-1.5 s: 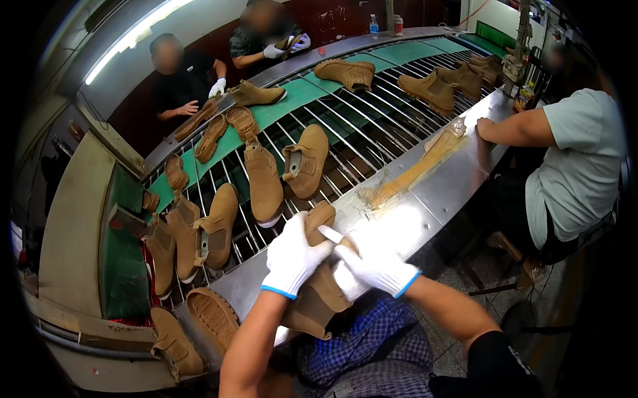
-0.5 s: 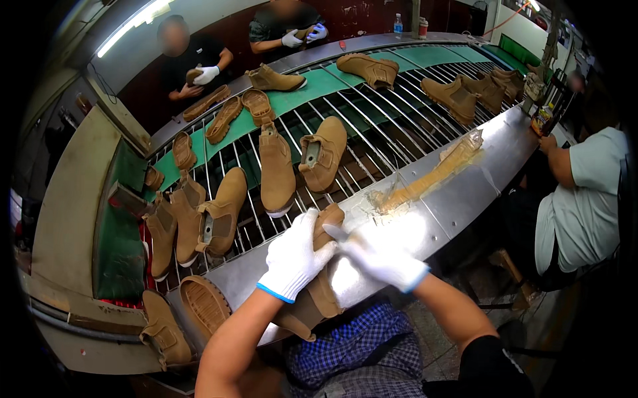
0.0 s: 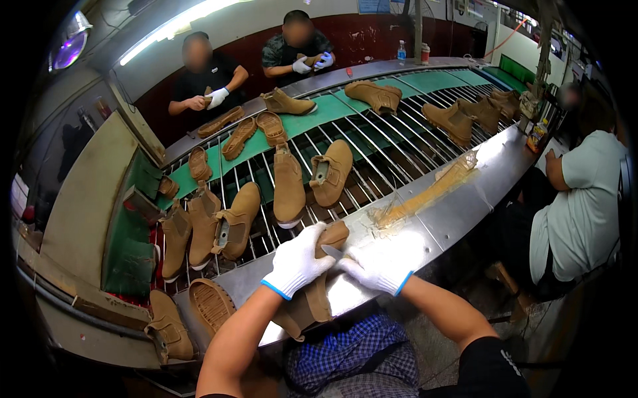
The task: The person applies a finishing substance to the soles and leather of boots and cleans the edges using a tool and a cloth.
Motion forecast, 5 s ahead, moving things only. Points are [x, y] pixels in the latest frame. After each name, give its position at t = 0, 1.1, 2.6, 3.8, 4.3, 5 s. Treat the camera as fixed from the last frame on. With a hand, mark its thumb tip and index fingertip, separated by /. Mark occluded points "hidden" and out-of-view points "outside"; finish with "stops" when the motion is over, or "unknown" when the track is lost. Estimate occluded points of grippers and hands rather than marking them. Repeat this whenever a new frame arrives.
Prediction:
tan suede boot with sole: [311, 282] [281, 250] [378, 315] [418, 143] stops
knife with wooden handle: [340, 256] [416, 231] stops
tan suede boot upper: [169, 326] [169, 326] [169, 326] [169, 326] [161, 317] [391, 333]
brown rubber sole: [213, 306] [213, 306] [213, 306] [213, 306] [213, 306] [225, 316]
left hand: [334, 258]/[322, 225] [259, 280]/[222, 259] [380, 361]/[389, 347] [211, 373]/[173, 372] [159, 340]/[160, 329] [201, 274]/[202, 266]
right hand: [351, 255]/[356, 253] [310, 262]/[310, 231] [425, 342]/[449, 324] [350, 224]/[346, 205] [278, 338]/[270, 323] [409, 326]/[383, 333]

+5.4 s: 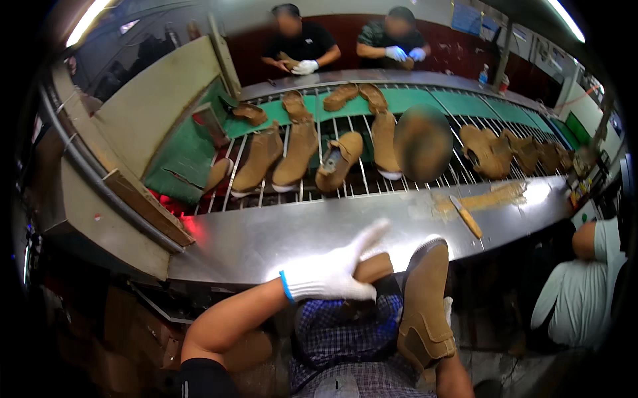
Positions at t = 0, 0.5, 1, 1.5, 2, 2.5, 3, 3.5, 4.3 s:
tan suede boot upper: [426, 303] [400, 343] [392, 337] [387, 342] [388, 342] [391, 345] [371, 304] [342, 303] [384, 323]
brown rubber sole: [371, 271] [374, 291] [364, 284] [370, 285] [369, 291] [371, 294] [352, 250] [345, 256] [389, 262]
left hand: [372, 293]/[383, 234] [381, 263]/[393, 267] [378, 249]/[390, 251] [385, 256]/[398, 260] [387, 258]/[400, 265] [390, 263]/[405, 271] [356, 220]/[380, 230] [327, 229]/[351, 243] [388, 299]/[393, 263]
right hand: [451, 298]/[407, 302] [412, 333]/[392, 332] [408, 328]/[385, 331] [410, 334]/[386, 336] [408, 335]/[387, 336] [410, 337]/[389, 339] [391, 304]/[372, 305] [369, 271]/[375, 253] [401, 258]/[390, 240]

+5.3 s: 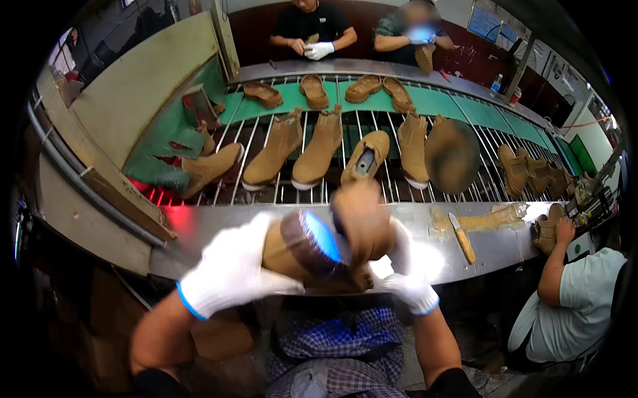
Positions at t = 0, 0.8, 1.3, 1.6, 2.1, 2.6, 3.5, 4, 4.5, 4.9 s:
tan suede boot upper: [297, 254] [305, 266] [341, 278] [353, 281] [415, 271] [433, 287] [376, 355] [351, 352] [345, 350] [343, 346]
brown rubber sole: [363, 224] [355, 237] [422, 248] [406, 266] [447, 264] [454, 264] [399, 336] [379, 341] [373, 338] [371, 338]
left hand: [296, 285]/[277, 217] [311, 307]/[287, 233] [329, 319]/[321, 255] [341, 319]/[328, 256] [383, 300]/[377, 249] [400, 317]/[419, 261] outside/[383, 387] outside outside outside/[336, 397]
right hand: [379, 282]/[386, 221] [333, 276]/[357, 194] [484, 246]/[460, 206] [427, 303]/[413, 229] [466, 299]/[456, 266] [448, 297]/[456, 274] [407, 389]/[417, 350] [368, 388]/[377, 374] [365, 357]/[377, 342] [369, 344]/[373, 353]

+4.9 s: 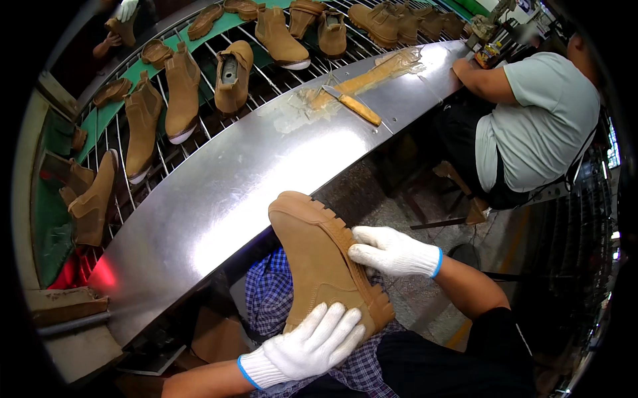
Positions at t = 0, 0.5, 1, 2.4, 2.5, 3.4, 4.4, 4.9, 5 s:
knife with wooden handle: [353, 105] [353, 105] [353, 105] [348, 100] [356, 101] [238, 193] [265, 172] [267, 159] [273, 160]
tan suede boot upper: [321, 271] [321, 269] [319, 265] [183, 186] [204, 190] [219, 208] [218, 196] [226, 211] [226, 211]
brown rubber sole: [342, 244] [340, 238] [346, 242] [206, 140] [212, 152] [218, 164] [216, 152] [242, 139] [242, 140]
left hand: [344, 345]/[356, 327] [349, 345]/[361, 322] [355, 344]/[364, 319] [139, 191]/[138, 170] [168, 210]/[164, 205] [226, 231]/[169, 186] [212, 221]/[169, 175] [250, 168]/[228, 127] [249, 169]/[227, 129]
right hand: [345, 251]/[356, 258] [350, 270]/[362, 255] [319, 219]/[320, 213] [356, 116]/[358, 88] [372, 111]/[373, 98] [232, 210]/[250, 206] [273, 188]/[291, 167] [271, 172]/[284, 158] [273, 179]/[284, 161]

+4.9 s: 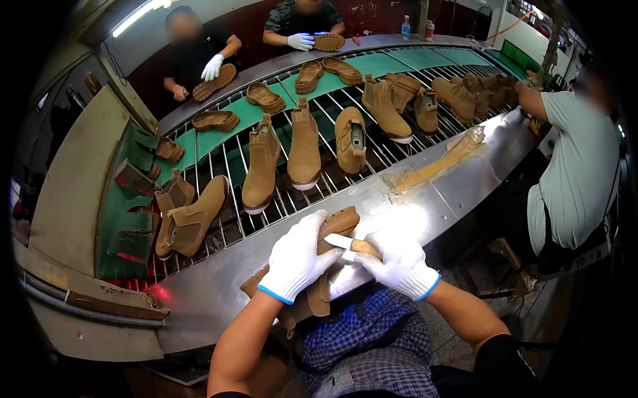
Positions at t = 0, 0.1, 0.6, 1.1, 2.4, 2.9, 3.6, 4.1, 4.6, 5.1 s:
knife with wooden handle: [354, 245] [358, 246] [358, 249] [293, 285] hidden [390, 207] stops
tan suede boot upper: [314, 284] [314, 284] [315, 265] [306, 281] [290, 228] [265, 236] [255, 235] [431, 123] [465, 123] [465, 123]
brown rubber sole: [334, 225] [334, 226] [310, 241] [298, 252] [310, 200] [282, 198] [272, 208] [445, 135] [463, 141] [463, 141]
left hand: [339, 251]/[322, 213] [337, 252]/[321, 214] [312, 275]/[282, 221] [292, 298]/[249, 261] [280, 217]/[248, 187] [243, 223]/[218, 196] [233, 227]/[202, 202] [232, 293]/[218, 277] [219, 260]/[205, 245] [233, 132]/[221, 118]
right hand: [358, 258]/[369, 245] [359, 264]/[369, 248] [366, 261]/[378, 244] [333, 283]/[306, 268] [289, 170]/[292, 151] [273, 207]/[272, 153] [292, 283]/[312, 235] [440, 162]/[442, 150] [385, 158]/[389, 137] [286, 92]/[284, 82]

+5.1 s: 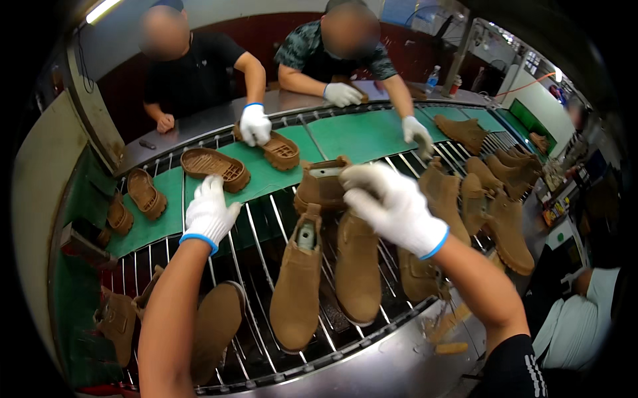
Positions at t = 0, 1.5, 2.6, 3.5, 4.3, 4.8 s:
brown rubber sole: [214, 167] outside hidden outside outside outside
tan suede boot upper: [357, 269] [357, 269] [357, 269] outside outside outside
left hand: [235, 205]/[218, 177] outside unknown
right hand: [351, 196]/[349, 174] outside [375, 275]/[404, 235] outside outside outside

